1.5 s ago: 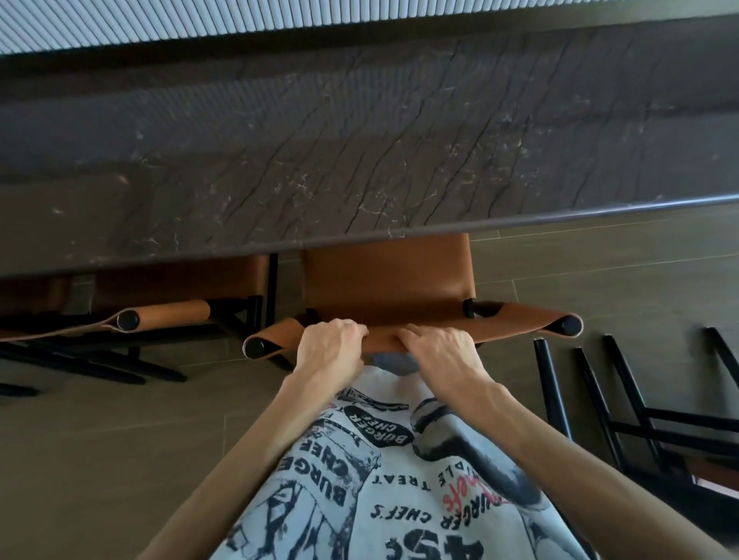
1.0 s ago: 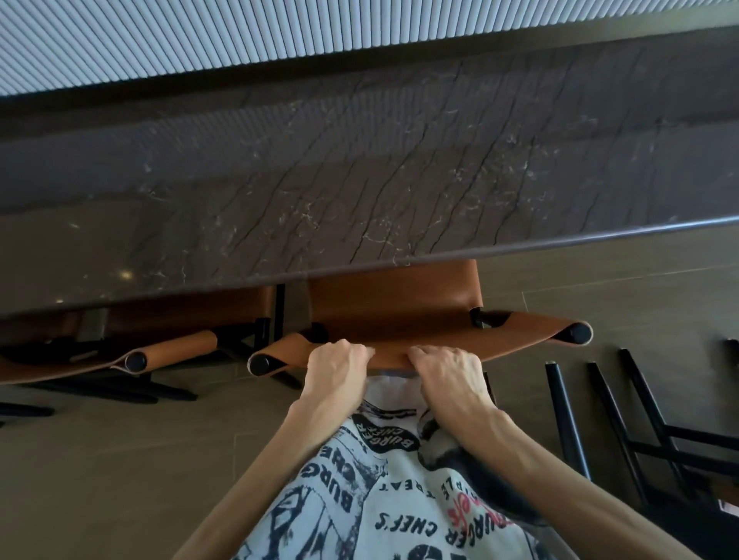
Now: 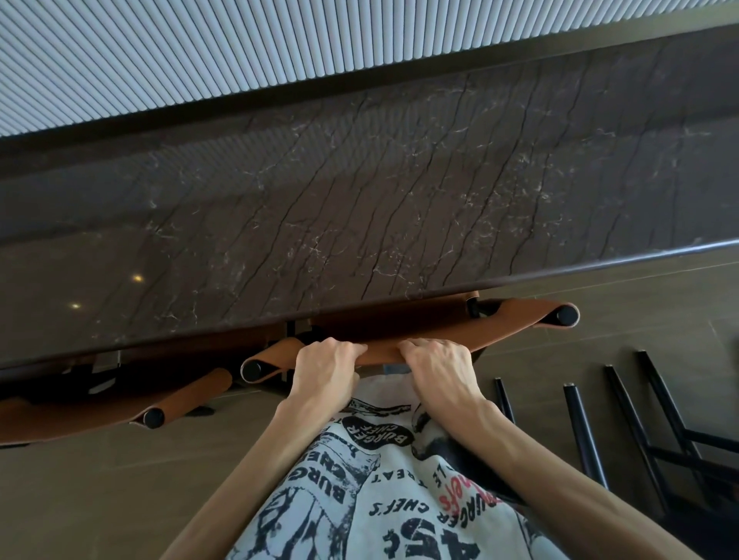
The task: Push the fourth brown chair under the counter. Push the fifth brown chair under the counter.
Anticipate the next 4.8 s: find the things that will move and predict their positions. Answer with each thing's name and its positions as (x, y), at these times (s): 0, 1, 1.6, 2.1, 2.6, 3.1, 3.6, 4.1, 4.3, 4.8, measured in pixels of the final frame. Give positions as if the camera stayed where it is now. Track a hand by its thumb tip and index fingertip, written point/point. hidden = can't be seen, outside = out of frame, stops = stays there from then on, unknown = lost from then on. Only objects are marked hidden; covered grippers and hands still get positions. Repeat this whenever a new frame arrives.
left hand: (348, 365)/(367, 338) (330, 381)/(351, 356) (343, 390)/(356, 378) (394, 472)/(364, 425) outside outside outside unknown
right hand: (417, 355)/(402, 354) (414, 361)/(399, 354) (414, 388)/(396, 361) (403, 460)/(408, 411) outside outside outside unknown

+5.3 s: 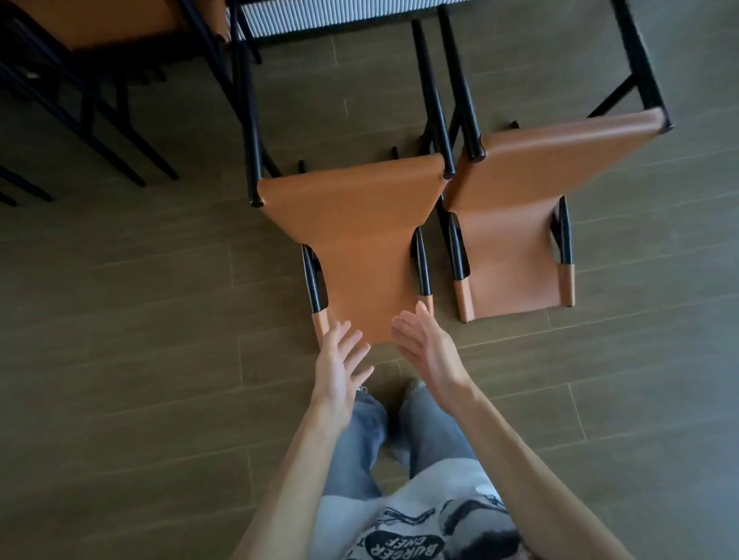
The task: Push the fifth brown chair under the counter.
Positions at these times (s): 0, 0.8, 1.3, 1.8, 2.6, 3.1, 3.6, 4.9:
brown leather chair with black legs: (360, 231) (360, 231) (365, 247) (347, 205) (320, 9) outside outside outside
left hand: (338, 326)/(352, 323) (354, 337)/(365, 346) (360, 338)/(366, 343) (334, 315)/(342, 315) (318, 145)/(315, 100) outside outside outside
right hand: (416, 305)/(398, 315) (397, 330)/(382, 340) (398, 330)/(386, 340) (389, 311)/(373, 319) (379, 100)/(361, 137) outside outside outside

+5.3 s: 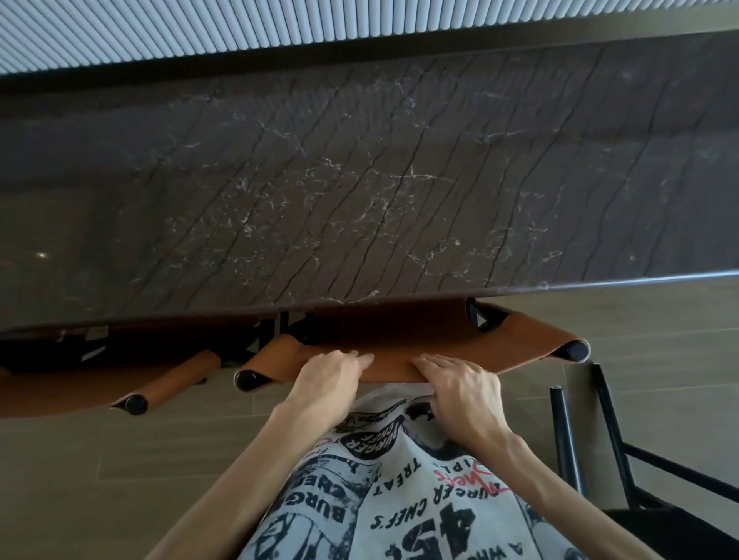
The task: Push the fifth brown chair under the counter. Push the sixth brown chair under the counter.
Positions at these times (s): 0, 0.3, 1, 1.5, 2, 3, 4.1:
brown leather chair with black legs: (398, 337) (390, 335) (392, 325) (389, 313) stops
left hand: (331, 377)/(373, 340) (324, 367)/(366, 333) (338, 398)/(360, 375) (341, 413)/(355, 384) (325, 534)/(326, 494) outside outside
right hand: (437, 388)/(421, 369) (426, 389)/(415, 370) (431, 396)/(414, 373) (403, 407)/(401, 374) outside/(420, 495) outside outside

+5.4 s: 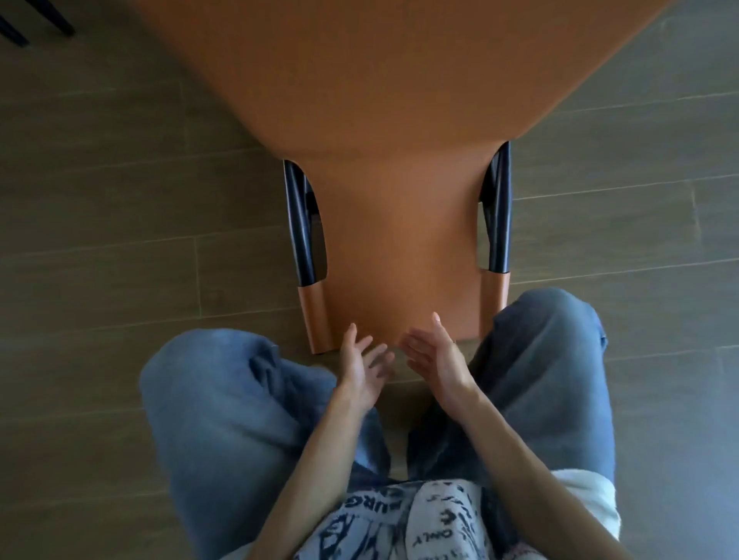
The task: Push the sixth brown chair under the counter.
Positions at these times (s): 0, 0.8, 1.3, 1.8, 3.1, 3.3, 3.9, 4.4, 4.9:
brown leather chair with black legs: (398, 156) (408, 117) outside hidden hidden hidden hidden outside outside
left hand: (358, 326)/(376, 338) (371, 350)/(386, 343) unknown
right hand: (431, 315)/(407, 331) (416, 368)/(403, 322) outside unknown

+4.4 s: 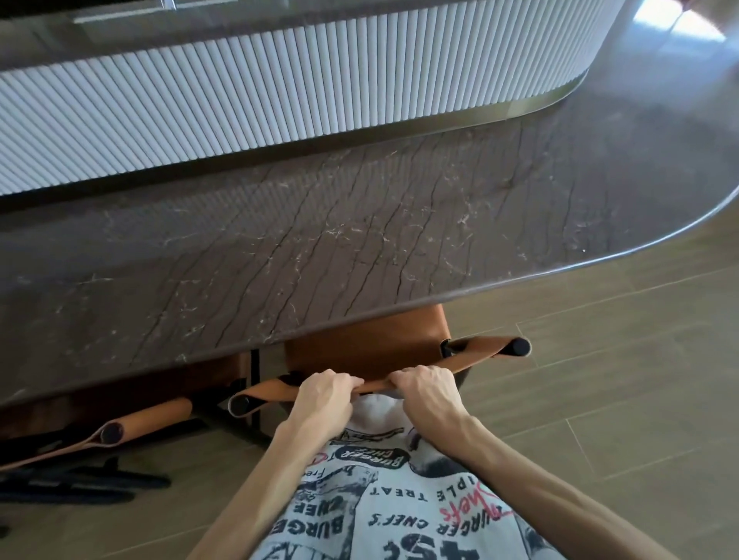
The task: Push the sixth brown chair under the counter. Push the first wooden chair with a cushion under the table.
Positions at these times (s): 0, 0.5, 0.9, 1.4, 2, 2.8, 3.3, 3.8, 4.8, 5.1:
left hand: (340, 390)/(364, 371) (327, 381)/(352, 358) (335, 376)/(358, 356) (351, 371)/(363, 365) (331, 374)/(338, 362) outside unknown
right hand: (405, 381)/(395, 386) (393, 367)/(381, 370) (400, 369)/(385, 365) (408, 373)/(389, 360) (410, 358)/(403, 347) outside unknown

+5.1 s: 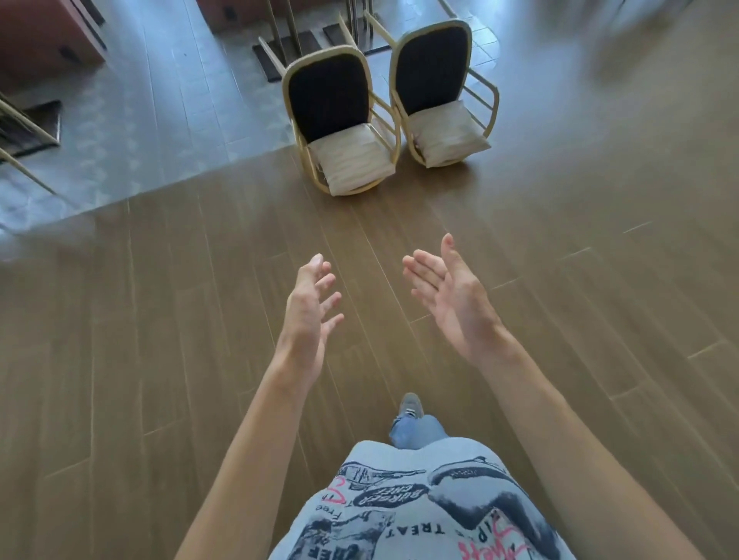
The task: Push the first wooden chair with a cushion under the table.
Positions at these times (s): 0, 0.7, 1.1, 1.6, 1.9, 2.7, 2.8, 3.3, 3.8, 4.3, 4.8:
wooden armchair with striped cushion: (339, 127) (339, 127) (339, 127) (339, 127) (339, 127) (339, 127) (339, 127) (339, 127) (343, 138) (340, 130) (321, 50)
left hand: (316, 259)/(331, 261) (315, 98)/(326, 116) (309, 25)/(319, 47) (343, 3)/(348, 25) (355, 11)/(359, 30) (359, 157)/(365, 163) (359, 168)/(365, 175) (349, 185)/(357, 186) (345, 192)/(348, 190) (345, 179)/(345, 174) (336, 97)/(329, 94)
right hand: (444, 242)/(414, 254) (394, 78)/(389, 108) (376, 14)/(371, 49) outside/(380, 20) outside/(386, 23) (378, 147)/(373, 155) (378, 157)/(374, 164) (377, 175)/(373, 181) (375, 185)/(373, 184) (371, 175)/(371, 174) (354, 98)/(354, 93)

